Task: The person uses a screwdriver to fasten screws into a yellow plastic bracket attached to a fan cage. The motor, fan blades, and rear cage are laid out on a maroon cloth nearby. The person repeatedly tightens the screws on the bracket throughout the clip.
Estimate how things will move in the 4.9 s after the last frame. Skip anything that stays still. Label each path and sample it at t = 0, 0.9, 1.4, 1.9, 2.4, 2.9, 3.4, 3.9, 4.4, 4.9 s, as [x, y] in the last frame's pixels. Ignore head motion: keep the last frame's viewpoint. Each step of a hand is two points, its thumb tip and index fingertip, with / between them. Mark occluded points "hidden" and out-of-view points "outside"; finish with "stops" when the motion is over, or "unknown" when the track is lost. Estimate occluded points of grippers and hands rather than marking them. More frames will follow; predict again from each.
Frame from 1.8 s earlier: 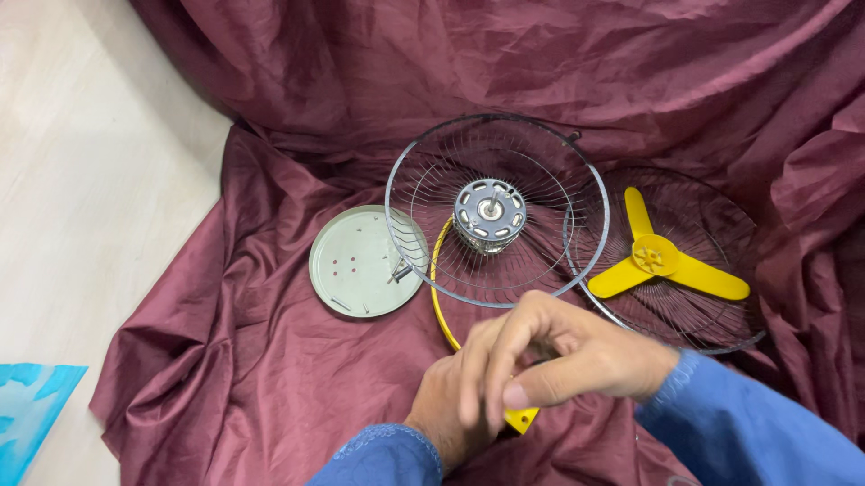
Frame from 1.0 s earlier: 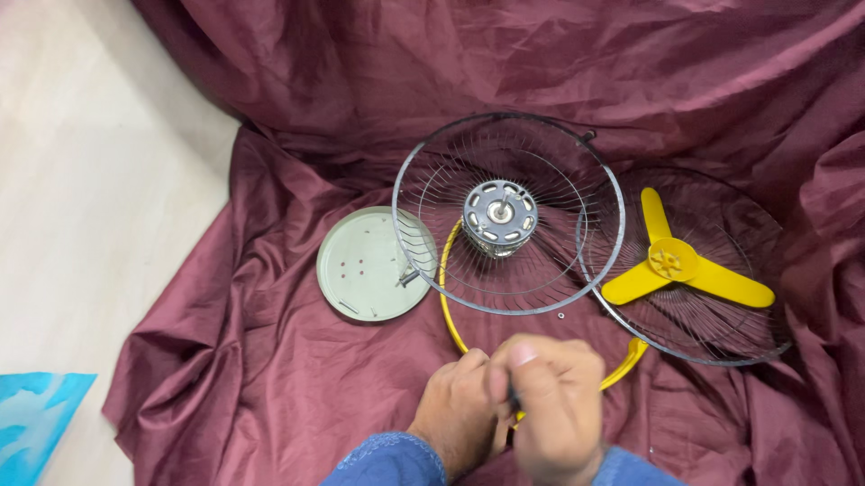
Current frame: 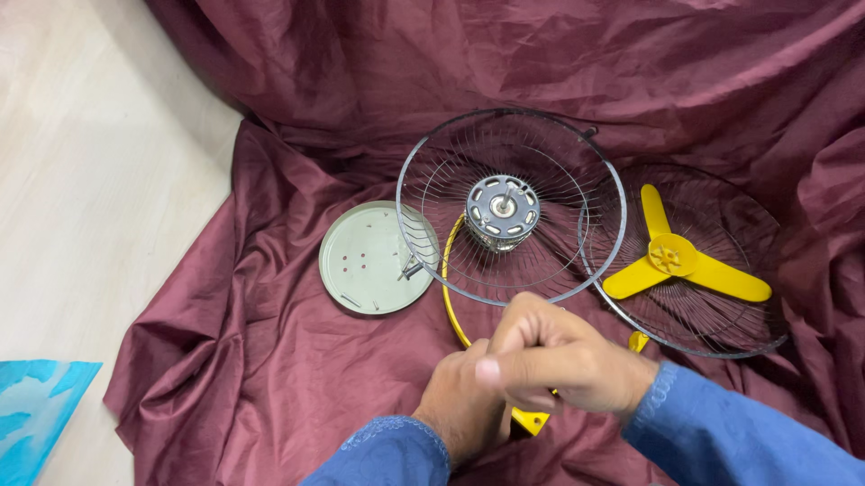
black-handled screwdriver: hidden [577, 351] [562, 342] [579, 358] [580, 342] [677, 341] [628, 325] [523, 314] [438, 302] [442, 303]
yellow plastic bracket with curved arms: [528, 418] [531, 405] [528, 416] [532, 405] [534, 408] [533, 403] [528, 402] [497, 403] stops
left hand: [526, 397]/[526, 377] [524, 397]/[517, 391] [521, 400]/[518, 392] [514, 399]/[520, 388] [511, 403]/[522, 386] [505, 393]/[509, 379] [506, 370]/[492, 379] [422, 329]/[409, 333] [351, 292]/[361, 274] [366, 309]/[361, 290]
right hand: [482, 369]/[551, 404] [602, 288]/[571, 348] [546, 389]/[553, 412] [579, 301]/[574, 363] [516, 348]/[532, 368] [610, 312]/[611, 358] [583, 337]/[585, 325] [492, 321]/[500, 305] [412, 322]/[419, 309] [413, 323]/[423, 309]

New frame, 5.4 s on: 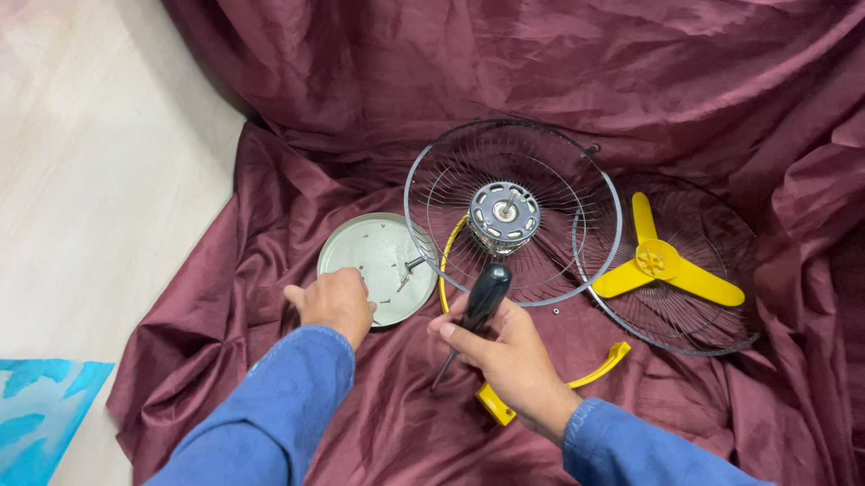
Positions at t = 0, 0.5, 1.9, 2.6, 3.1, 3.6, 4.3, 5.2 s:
black-handled screwdriver: [476, 311] [539, 304] [534, 364] [531, 386] [527, 384] [533, 384] [525, 401] [515, 417]
yellow plastic bracket with curved arms: [496, 402] [496, 402] [504, 393] [494, 395] [494, 400] [493, 396] [500, 381] [497, 388]
left hand: [367, 308]/[358, 300] [453, 303]/[450, 294] [496, 401]/[481, 380] [500, 403]/[484, 383] [491, 405]/[482, 384] [501, 416]/[473, 386] [498, 408]/[485, 390] [486, 416]/[484, 380]
right hand: [444, 328]/[447, 318] [499, 331]/[493, 320] [520, 386]/[526, 382] [513, 408]/[515, 394] [518, 407]/[520, 389] [524, 403]/[525, 392] [515, 414]/[522, 402] [524, 422]/[519, 411]

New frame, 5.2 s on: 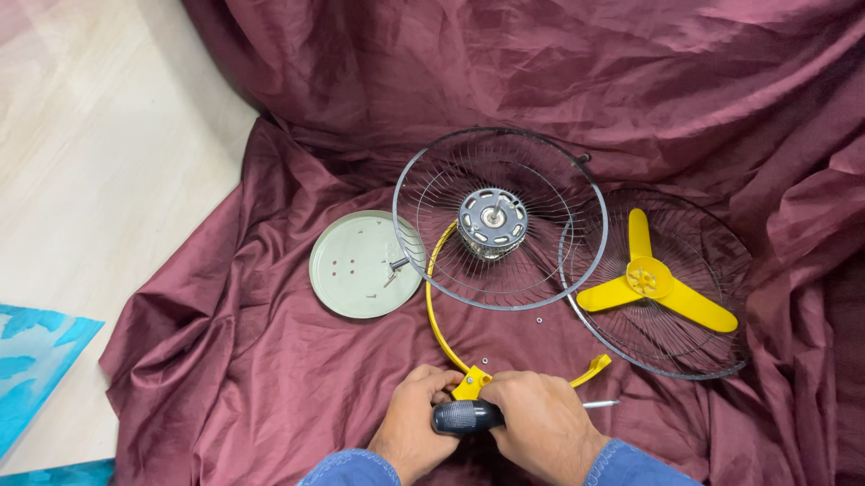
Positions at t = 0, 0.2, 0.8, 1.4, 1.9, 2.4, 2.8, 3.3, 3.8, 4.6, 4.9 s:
left hand: [462, 414]/[463, 379] [460, 412]/[465, 376] [474, 417]/[470, 398] [456, 419]/[472, 395] [461, 429]/[468, 405] stops
right hand: [495, 421]/[491, 411] [494, 416]/[493, 408] [479, 418]/[493, 402] [492, 424]/[494, 407] [508, 434]/[486, 414] [502, 421]/[512, 420] [505, 431]/[487, 414] [507, 421]/[507, 418] [510, 426]/[511, 424] [496, 425]/[509, 422] [508, 429]/[505, 427]

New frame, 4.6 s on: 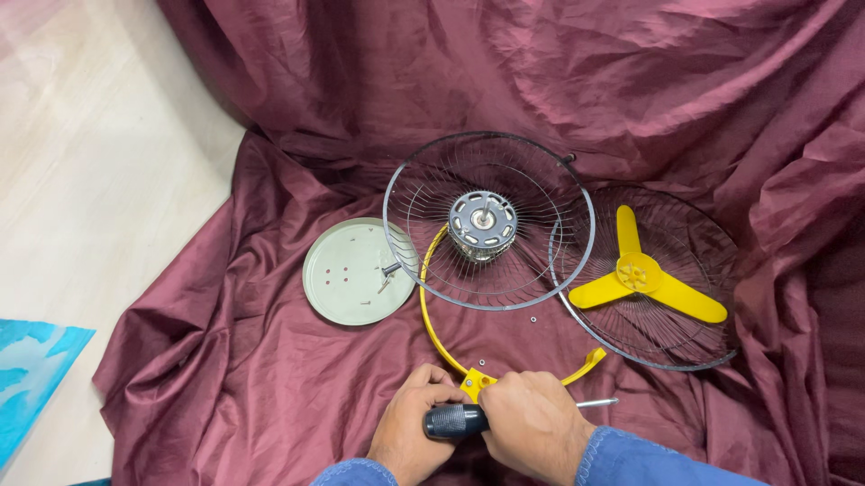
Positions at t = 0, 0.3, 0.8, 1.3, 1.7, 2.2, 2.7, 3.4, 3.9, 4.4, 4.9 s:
black-handled screwdriver: [476, 418] [477, 422] [478, 418] [475, 421] [475, 420] [476, 416] [480, 414] [483, 403] stops
left hand: [456, 425]/[465, 402] [459, 429]/[465, 408] [458, 419]/[462, 401] [459, 423]/[464, 406] [456, 420]/[461, 404] [455, 422]/[459, 402] [473, 429]/[464, 405] [470, 423]/[460, 402] [468, 421]/[463, 403] [472, 422]/[461, 403] [476, 424]/[468, 402]
right hand: [490, 422]/[502, 418] [501, 426]/[499, 424] [479, 426]/[500, 418] [500, 428]/[505, 425] [490, 431]/[493, 422] [467, 432]/[496, 421] [487, 419]/[496, 411] [488, 413]/[498, 409] [480, 415]/[487, 405] [487, 414]/[493, 404] [486, 417]/[497, 403]

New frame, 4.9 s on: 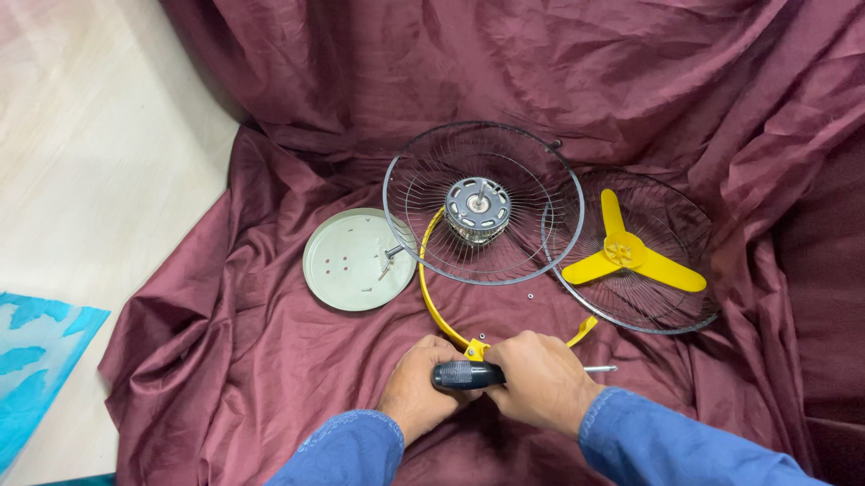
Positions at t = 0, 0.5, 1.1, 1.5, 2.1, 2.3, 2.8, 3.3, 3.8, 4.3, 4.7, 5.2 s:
black-handled screwdriver: [487, 374] [484, 376] [482, 376] [479, 379] [472, 380] [471, 379] [467, 385] [469, 384] [467, 384] [484, 349] [482, 313] [506, 317]
yellow plastic bracket with curved arms: [476, 352] [475, 354] [474, 354] [477, 354] [476, 354] [474, 352] [476, 352] [478, 355] [474, 354] [463, 374] [478, 356] [479, 356]
right hand: [486, 387]/[496, 374] [477, 392]/[495, 377] [480, 395]/[493, 380] [496, 387]/[498, 384] [493, 387]/[504, 387] [494, 384]/[501, 382] [493, 384]/[496, 383] [490, 390]/[501, 390] [498, 392]/[504, 388] [465, 365]/[503, 367] [483, 350]/[479, 336] [489, 350]/[482, 330]

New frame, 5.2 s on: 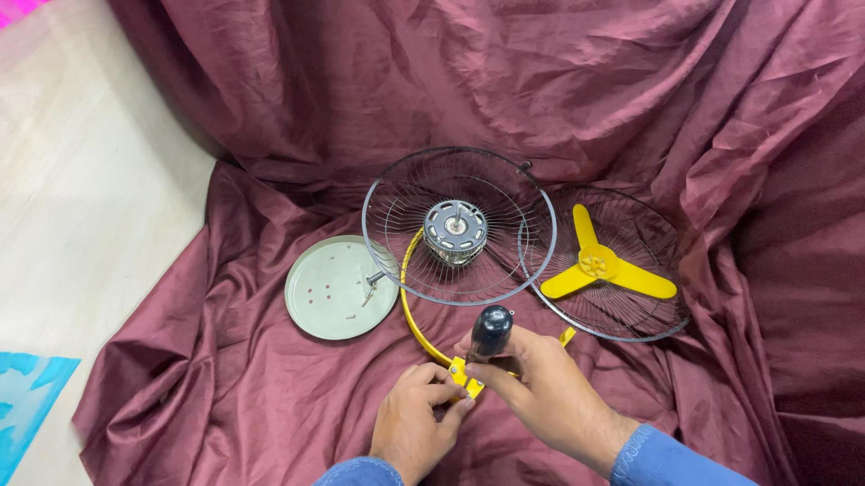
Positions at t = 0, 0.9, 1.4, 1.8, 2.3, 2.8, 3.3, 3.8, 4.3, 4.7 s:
black-handled screwdriver: [489, 337] [472, 341] [461, 348] [466, 337] [480, 345] [469, 350] [477, 351] [478, 343] [514, 365] [470, 385]
yellow plastic bracket with curved arms: [466, 378] [463, 381] [467, 390] [467, 382] [472, 387] [473, 389] [458, 374] [452, 387] [464, 370] [440, 369]
right hand: [475, 372]/[467, 352] [464, 376]/[459, 354] [460, 382]/[448, 361] [467, 375]/[450, 348] [480, 385]/[454, 368] [470, 386]/[459, 366] [473, 393]/[473, 363] [450, 373]/[475, 398] [491, 329]/[489, 384] [495, 390]/[481, 432]

